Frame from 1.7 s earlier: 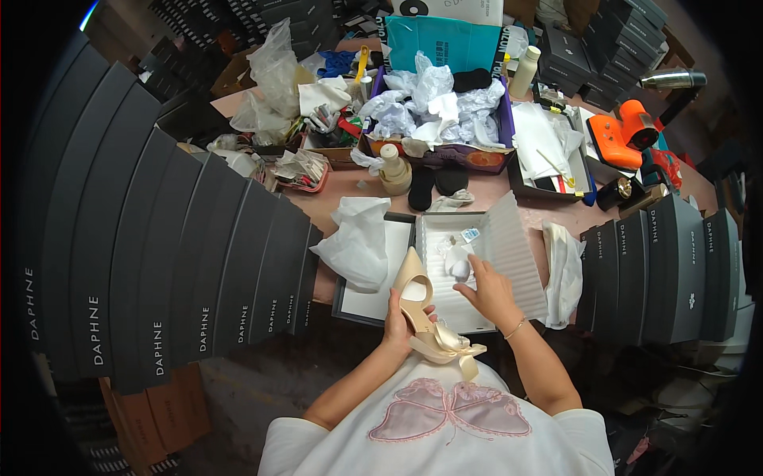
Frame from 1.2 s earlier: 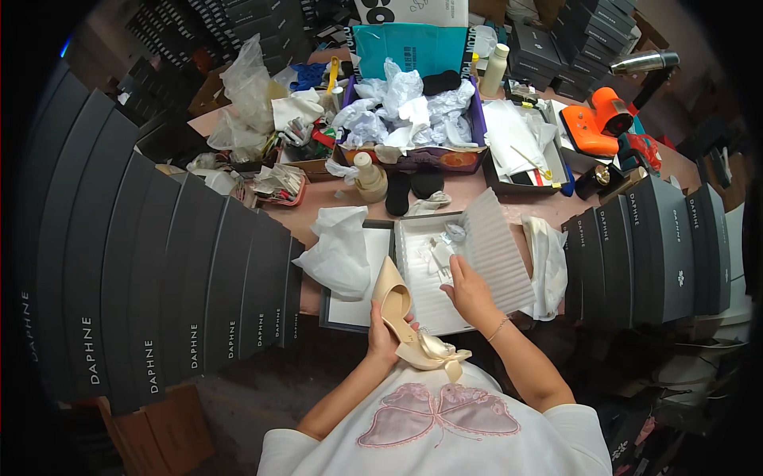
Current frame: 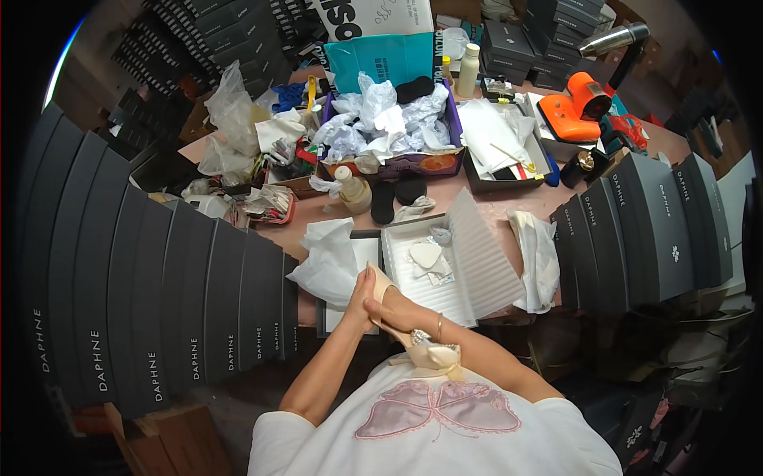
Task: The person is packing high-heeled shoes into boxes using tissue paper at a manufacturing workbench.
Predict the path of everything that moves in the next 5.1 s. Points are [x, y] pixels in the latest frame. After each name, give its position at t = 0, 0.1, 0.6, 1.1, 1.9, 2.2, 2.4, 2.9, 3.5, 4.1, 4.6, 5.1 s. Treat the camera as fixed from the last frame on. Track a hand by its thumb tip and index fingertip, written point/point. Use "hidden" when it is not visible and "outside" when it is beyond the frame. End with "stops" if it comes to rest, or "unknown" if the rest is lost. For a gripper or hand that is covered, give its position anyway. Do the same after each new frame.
cream satin high-heeled shoe with bow: [405, 327] [409, 328] [415, 330] [395, 314] [409, 272] [409, 269] [407, 281] [390, 316] [393, 313] [385, 312] [415, 314] [405, 279]
crumpled tissue paper wad: [441, 236] [441, 236] [441, 236] [441, 236] [441, 236] [441, 236] [441, 236] [441, 236] [441, 236] [437, 231] [410, 284] hidden
white toe insert pad: [426, 255] [426, 255] [426, 255] [426, 255] hidden hidden hidden [423, 262] [394, 296] [387, 294] hidden hidden
left hand: [370, 269]/[379, 268] [376, 272]/[385, 271] [389, 273]/[393, 271] [354, 286]/[381, 277] [359, 266]/[392, 264] [361, 264]/[393, 264] [367, 265]/[395, 258] [376, 302]/[395, 301] [372, 298]/[395, 293] [375, 299]/[396, 301] [401, 290]/[420, 290] [399, 263]/[419, 274]
right hand: [364, 304]/[369, 301] [373, 315]/[379, 320] [392, 303]/[393, 290] [394, 301]/[386, 294] [448, 249]/[441, 249] [438, 256]/[432, 252] [417, 285]/[409, 278] [430, 269]/[433, 258] [410, 300]/[404, 290] [434, 244]/[438, 238] [418, 291]/[420, 279] [415, 270]/[426, 199]

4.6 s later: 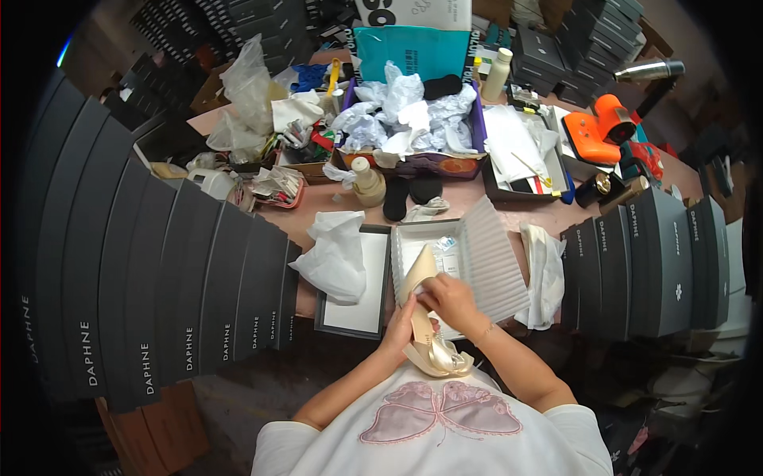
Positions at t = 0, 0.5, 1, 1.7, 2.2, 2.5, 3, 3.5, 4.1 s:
cream satin high-heeled shoe with bow: [424, 322] [420, 293] [447, 302] [446, 299] [439, 265] stops
white tissue shoe bag: [541, 275] [541, 275] [541, 275] [541, 275] [541, 275] [535, 276] [434, 279] [409, 271] [328, 209]
left hand: [408, 293]/[426, 295] [413, 268]/[431, 280] [376, 256]/[393, 260] [384, 277]/[397, 275] [412, 302]/[406, 280] [395, 295]/[396, 270] [424, 262]/[424, 245] [329, 261]/[378, 240] [365, 264]/[363, 256]
right hand: [425, 296]/[429, 285] [430, 278]/[451, 207] [504, 299]/[464, 293] [512, 299]/[466, 295] [497, 296]/[502, 280] [534, 290]/[552, 272] [469, 259]/[471, 247] [422, 312]/[424, 277] [476, 254]/[482, 239]

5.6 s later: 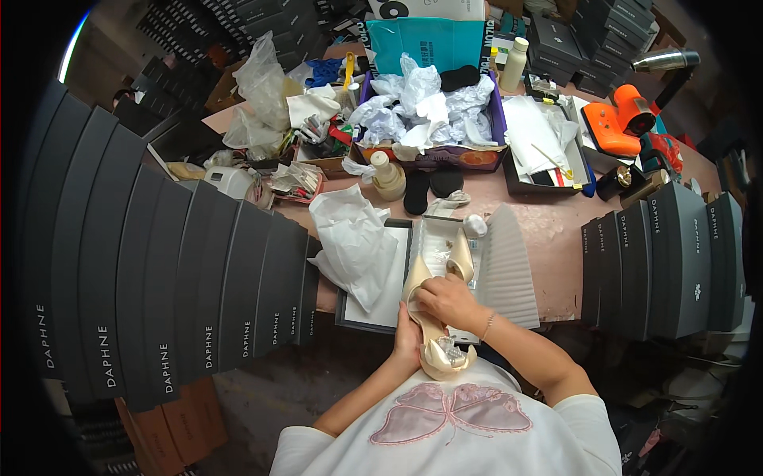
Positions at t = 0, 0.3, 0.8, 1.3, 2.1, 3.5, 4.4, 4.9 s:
cream satin high-heeled shoe with bow: [432, 325] [435, 324] [430, 322] [421, 320] [420, 305] [419, 328] [382, 329] [395, 323]
white ribbed foam sheet: [508, 268] [508, 268] [508, 268] [508, 268] [508, 268] [508, 268] [449, 272] [455, 282]
crumpled tissue paper wad: [475, 225] [474, 206] stops
left hand: [398, 301]/[438, 305] [404, 301]/[443, 306] [398, 300]/[434, 303] [389, 300]/[416, 294] [388, 289]/[412, 279] [386, 266]/[399, 264] [380, 317]/[399, 313] [387, 307]/[409, 309]
right hand: [426, 304]/[424, 296] [429, 304]/[427, 299] [424, 300]/[422, 294] [416, 305]/[419, 301] [387, 288]/[396, 284] [397, 335]/[390, 306] [473, 248]/[483, 248] [434, 255]/[437, 251]

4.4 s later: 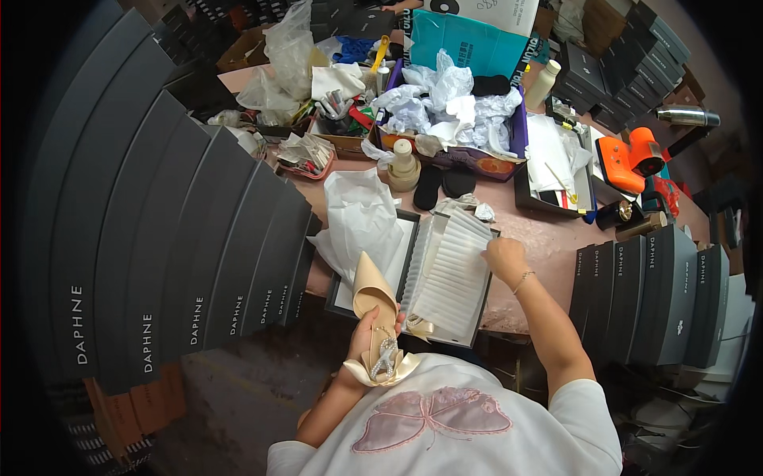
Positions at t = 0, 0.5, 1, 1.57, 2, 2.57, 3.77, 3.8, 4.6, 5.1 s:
cream satin high-heeled shoe with bow: [377, 321] [392, 317] [418, 305] [428, 304] [420, 301] [416, 298] [436, 315] [434, 313] [441, 302] [460, 292]
white ribbed foam sheet: [454, 274] [454, 284] [469, 255] [469, 255] [469, 255] [470, 272] [518, 278] stops
crumpled tissue paper wad: [484, 213] [484, 213] [484, 213] [484, 213] [484, 213] [484, 213] [484, 213] [484, 213] [437, 272] hidden
white toe insert pad: hidden hidden hidden [423, 291] [417, 280] [414, 273] hidden hidden hidden hidden
left hand: [377, 308]/[396, 307] [387, 299]/[408, 304] [392, 278]/[420, 274] [399, 274]/[428, 276] [418, 283]/[433, 290] [414, 275]/[427, 284] [411, 287]/[438, 297] [414, 288]/[439, 299] [423, 277]/[447, 284] [445, 266]/[478, 279]
right hand: [478, 253]/[488, 255] [436, 254]/[439, 251] [422, 288]/[427, 282] [434, 313]/[437, 307] [495, 216]/[496, 215] [467, 255]/[463, 243] [421, 286]/[413, 266] [420, 285]/[411, 261] [439, 282]/[448, 267] [470, 275]/[495, 221]

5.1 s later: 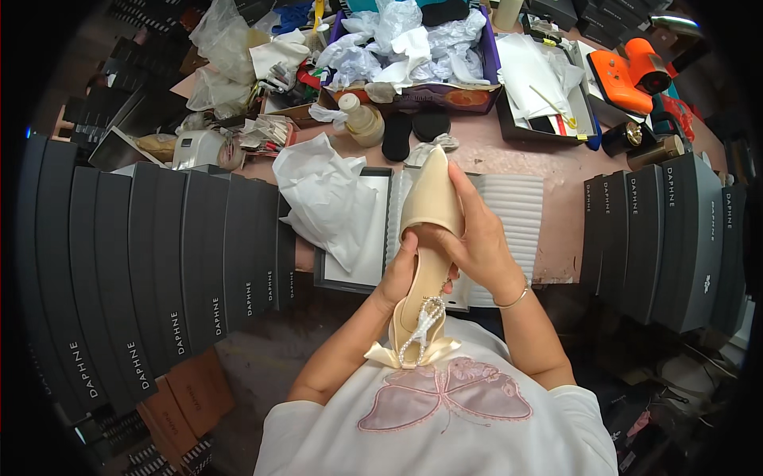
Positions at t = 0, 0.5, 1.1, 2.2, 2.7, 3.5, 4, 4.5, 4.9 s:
cream satin high-heeled shoe with bow: [444, 201] [444, 201] [479, 246] [412, 244] [437, 238] [466, 246] [457, 249] [458, 239] [476, 235]
cream satin high-heeled shoe with bow: [427, 256] [521, 226] [520, 230] [518, 244] [469, 237] [512, 242] [494, 244] [494, 236] [505, 225]
left hand: [404, 228]/[453, 234] [436, 255]/[428, 235] [434, 270]/[455, 252] [418, 265]/[428, 247] [413, 250]/[430, 231] [419, 228]/[452, 228] [424, 214]/[459, 219] [418, 223]/[451, 223] [433, 243]/[450, 261]
right hand: [436, 234]/[452, 166] [507, 250]/[503, 227] [518, 246]/[512, 231] [511, 270]/[514, 246] [469, 259]/[472, 242] [534, 228]/[506, 217] [516, 225]/[490, 220] [510, 239]/[485, 229] [512, 258]/[492, 241]

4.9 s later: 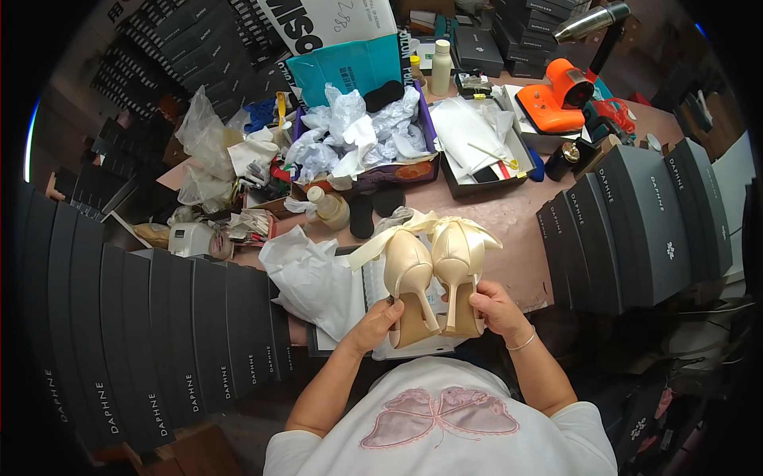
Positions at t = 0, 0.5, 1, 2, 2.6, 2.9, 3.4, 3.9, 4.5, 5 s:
cream satin high-heeled shoe with bow: [409, 280] [416, 281] [399, 327] [371, 308] [354, 286] [362, 289] [353, 318] [339, 321] [308, 359] [368, 300]
cream satin high-heeled shoe with bow: [459, 271] [465, 275] [500, 265] [517, 294] stops
white tissue shoe bag: [310, 276] [310, 276] [310, 276] [309, 271] [343, 279] [347, 286] [367, 302] [354, 310] [328, 347] [373, 297]
left hand: [397, 299]/[418, 312] [409, 305]/[421, 315] [406, 345]/[396, 337] [310, 318]/[299, 325] [366, 346]/[373, 330] [376, 354]/[381, 347] [331, 332]/[322, 299] [310, 345]/[292, 306] [252, 352]/[275, 335] [364, 346]/[336, 301]
right hand: [468, 297]/[452, 288] [474, 300]/[457, 292] [485, 250]/[493, 236] [396, 321]/[365, 294] [354, 317]/[350, 294] [367, 339]/[361, 313] [387, 341]/[373, 305] [393, 342]/[387, 344] [322, 360]/[316, 347] [396, 317]/[384, 317]

